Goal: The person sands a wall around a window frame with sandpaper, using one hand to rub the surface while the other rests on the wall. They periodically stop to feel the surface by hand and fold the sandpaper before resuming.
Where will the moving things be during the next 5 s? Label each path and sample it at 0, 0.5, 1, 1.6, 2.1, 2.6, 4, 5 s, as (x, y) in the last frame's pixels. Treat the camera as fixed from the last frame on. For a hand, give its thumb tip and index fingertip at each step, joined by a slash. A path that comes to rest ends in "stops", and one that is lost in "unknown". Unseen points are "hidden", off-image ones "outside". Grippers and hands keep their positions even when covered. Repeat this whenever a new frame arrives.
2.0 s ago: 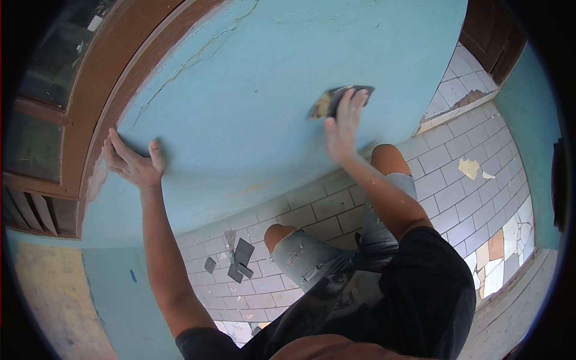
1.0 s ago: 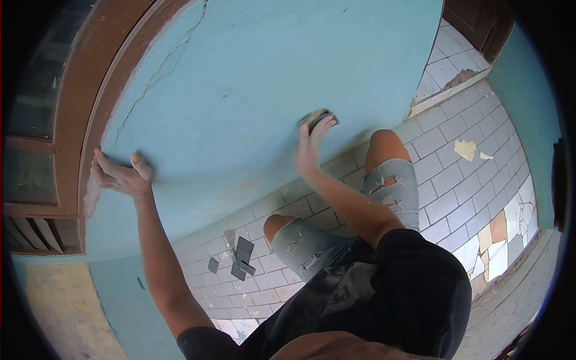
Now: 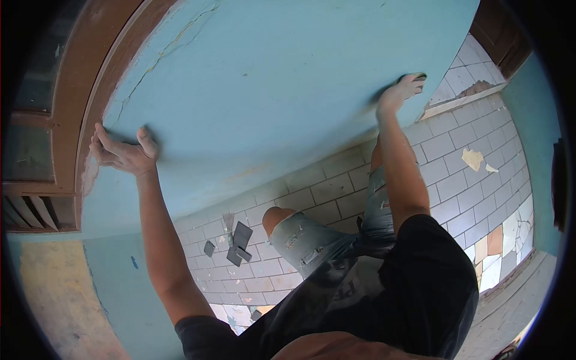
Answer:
worn black sandpaper sheet: (414, 80) (440, 54) (414, 62) (420, 39) (430, 29) (444, 47) (274, 122) (302, 101)
right hand: (406, 76)/(417, 82) (436, 52)/(442, 57) (396, 60)/(426, 58) (402, 37)/(434, 38) (382, 35)/(424, 26) (426, 49)/(441, 47) (270, 167)/(282, 120) (289, 136)/(318, 91)

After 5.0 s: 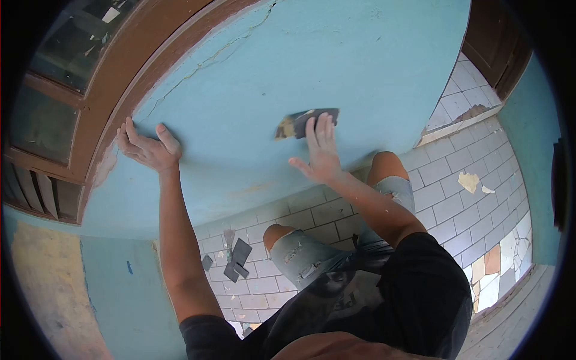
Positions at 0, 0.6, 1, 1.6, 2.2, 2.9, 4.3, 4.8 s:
worn black sandpaper sheet: (307, 122) (338, 97) (358, 89) (197, 114) (183, 130) (180, 166) (194, 123) (194, 130)
left hand: (160, 125)/(127, 120) (328, 104)/(317, 72) (353, 103)/(360, 77) (222, 104)/(196, 104) (200, 124)/(157, 133) (204, 167)/(203, 173) (220, 113)/(181, 119) (222, 122)/(179, 125)
right hand: (294, 153)/(322, 114) (333, 137)/(350, 95) (479, 70)/(460, 38) outside outside (350, 0)/outside (233, 52)/(233, 2) (235, 46)/(238, 1)

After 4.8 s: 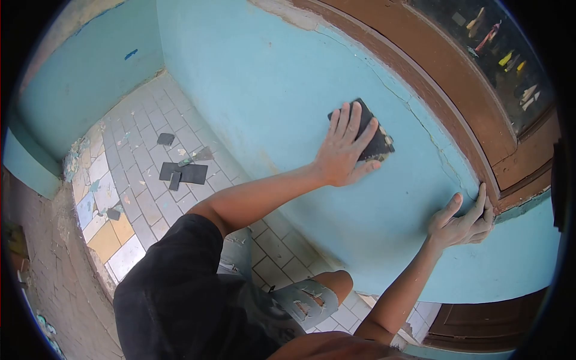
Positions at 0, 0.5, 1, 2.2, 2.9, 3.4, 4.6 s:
worn black sandpaper sheet: (363, 131) (324, 77) (287, 52) (299, 59) (290, 61) (277, 43) (300, 61)
left hand: (377, 161)/(366, 114) (349, 93)/(312, 57) (319, 59)/(275, 42) (339, 72)/(289, 49) (325, 70)/(279, 49) (305, 44)/(264, 33) (322, 73)/(285, 45)

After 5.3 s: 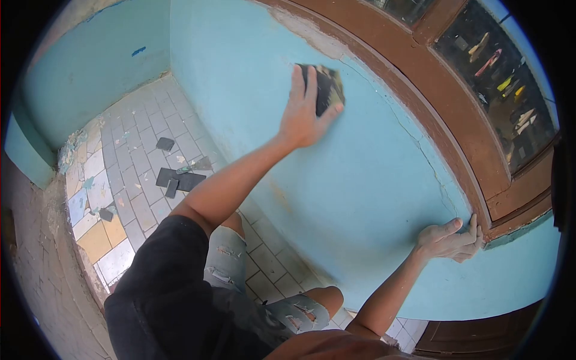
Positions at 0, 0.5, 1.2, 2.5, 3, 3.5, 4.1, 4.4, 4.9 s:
worn black sandpaper sheet: (320, 89) (295, 76) (255, 54) (292, 78) (275, 100) (290, 69) (305, 78) (286, 62) (330, 99)
left hand: (341, 108)/(306, 69) (300, 83)/(279, 67) (259, 65)/(249, 53) (298, 87)/(280, 73) (276, 104)/(279, 105) (287, 88)/(289, 63) (303, 85)/(298, 67) (301, 74)/(291, 51) (368, 133)/(339, 88)
right hand: (460, 221)/(475, 216) (460, 219)/(475, 215) (460, 219)/(476, 215) (459, 212)/(475, 215) (458, 210)/(476, 215) (459, 209)/(475, 214) (455, 205)/(476, 214) stops

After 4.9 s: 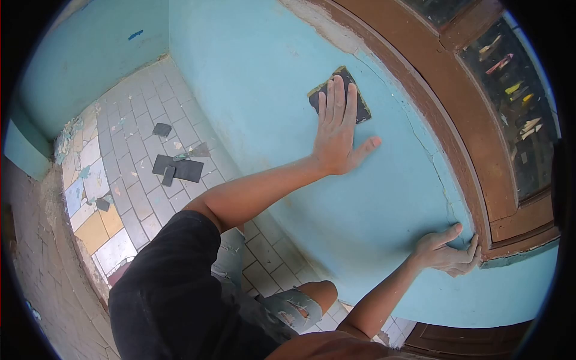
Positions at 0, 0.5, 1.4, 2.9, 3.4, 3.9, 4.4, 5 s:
worn black sandpaper sheet: (339, 97) (346, 75) (327, 83) (362, 186) (379, 220) (328, 75) (354, 102) (294, 56)
left hand: (378, 138)/(351, 85) (388, 116)/(350, 59) (366, 108)/(330, 64) (357, 185)/(352, 182) (386, 234)/(378, 190) (361, 90)/(320, 58) (387, 132)/(363, 84) (330, 72)/(289, 51)
right hand: (460, 223)/(478, 236) (452, 216)/(476, 227) (449, 220)/(475, 228) (447, 227)/(469, 226) (375, 244)/(388, 237) (435, 206)/(471, 201) (439, 210)/(474, 209) (440, 212)/(474, 211)

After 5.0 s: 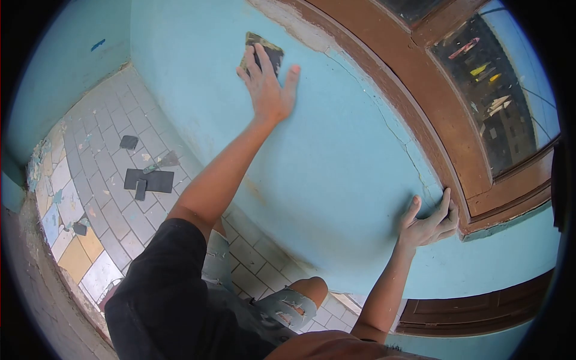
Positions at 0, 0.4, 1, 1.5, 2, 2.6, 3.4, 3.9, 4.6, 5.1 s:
worn black sandpaper sheet: (263, 57) (271, 62) (271, 67) (260, 52) (265, 69) (271, 70) (253, 53) (263, 68) (262, 54) (269, 64)
left hand: (300, 71)/(257, 52) (307, 73)/(262, 50) (269, 77)/(261, 58) (261, 67)/(264, 42) (263, 83)/(267, 54) (281, 82)/(277, 59) (269, 72)/(262, 45) (277, 78)/(263, 54) (271, 69)/(263, 45) (270, 75)/(265, 52)

